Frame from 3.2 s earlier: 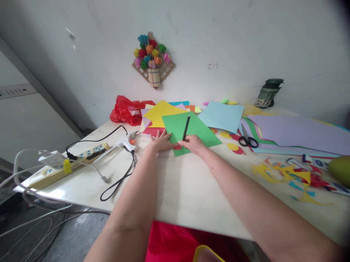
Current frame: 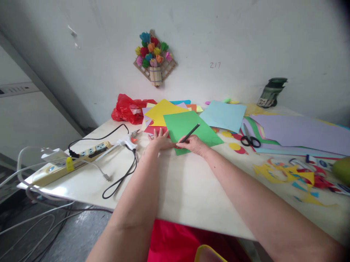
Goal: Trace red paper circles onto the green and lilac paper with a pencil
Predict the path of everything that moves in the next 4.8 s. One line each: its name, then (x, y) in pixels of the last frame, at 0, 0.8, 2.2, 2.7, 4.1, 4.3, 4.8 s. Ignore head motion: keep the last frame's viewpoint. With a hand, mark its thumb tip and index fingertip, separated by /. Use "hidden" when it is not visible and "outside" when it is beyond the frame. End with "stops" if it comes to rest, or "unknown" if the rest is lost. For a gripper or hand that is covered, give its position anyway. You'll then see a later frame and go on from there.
right hand: (178, 145)/(178, 145) (177, 145)/(177, 145) (179, 144)/(180, 145) (180, 144)/(182, 145) (179, 136)/(180, 137) stops

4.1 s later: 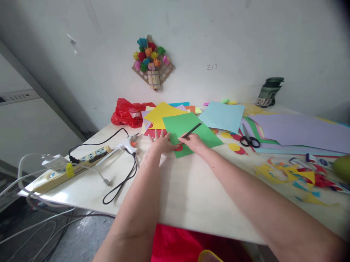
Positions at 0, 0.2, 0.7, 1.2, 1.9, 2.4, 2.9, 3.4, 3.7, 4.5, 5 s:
black pencil: (191, 132) (189, 132) (190, 133) (192, 133) (189, 135) (183, 130) (181, 130) (181, 130) (181, 130) (183, 129) (184, 130)
right hand: (179, 138)/(180, 139) (178, 139)/(180, 140) (179, 139)/(180, 140) (180, 138)/(180, 139) (179, 140)/(181, 141) (173, 140)/(175, 142) (172, 141)/(175, 143) (172, 141)/(176, 143) (172, 140)/(176, 142) (174, 139)/(177, 141) (176, 139)/(178, 140)

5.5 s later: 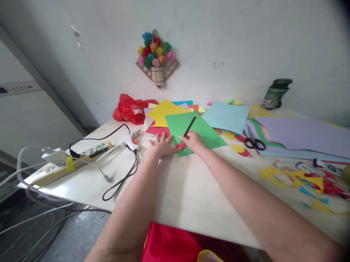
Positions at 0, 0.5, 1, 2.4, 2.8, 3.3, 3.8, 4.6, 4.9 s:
black pencil: (189, 128) (190, 128) (192, 127) (182, 131) (182, 131) (183, 131) (182, 131) (186, 128) (183, 131)
right hand: (180, 137)/(182, 139) (182, 137)/(183, 139) (182, 134)/(184, 138) (174, 141)/(178, 143) stops

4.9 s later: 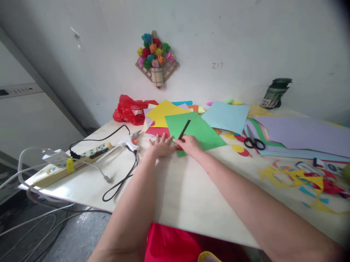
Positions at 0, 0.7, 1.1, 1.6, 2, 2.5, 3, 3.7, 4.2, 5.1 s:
black pencil: (183, 131) (182, 132) (182, 132) (182, 132) (182, 131) (182, 131) (182, 130) (182, 131) (197, 126) (208, 125)
red paper circle: (179, 148) (179, 148) (179, 148) (179, 148) (179, 148) (179, 148) (179, 148) (179, 148) (181, 147) (173, 141)
right hand: (174, 140)/(177, 141) (173, 141)/(178, 144) (173, 141)/(178, 143) (173, 141)/(178, 143) (174, 141)/(178, 144) (174, 142)/(178, 144) (174, 142)/(178, 145) (175, 143)/(179, 146) (183, 131)/(183, 135) (195, 126)/(193, 130)

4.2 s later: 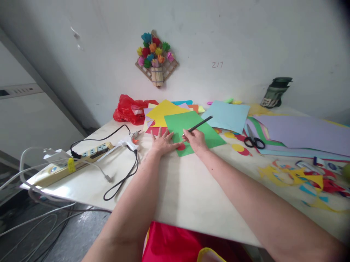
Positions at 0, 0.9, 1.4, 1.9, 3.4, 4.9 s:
black pencil: (197, 126) (208, 124) (212, 124) (194, 137) (191, 140) (189, 140)
red paper circle: (181, 146) (173, 140) (172, 136) hidden (178, 140) (178, 141)
left hand: (178, 143)/(174, 133) (176, 139)/(168, 140) (174, 136)/(170, 137) unknown
right hand: (183, 130)/(183, 134) (195, 125)/(193, 129) (201, 125)/(199, 125) (189, 134)/(188, 135) (184, 138)/(183, 138) (184, 138)/(183, 139)

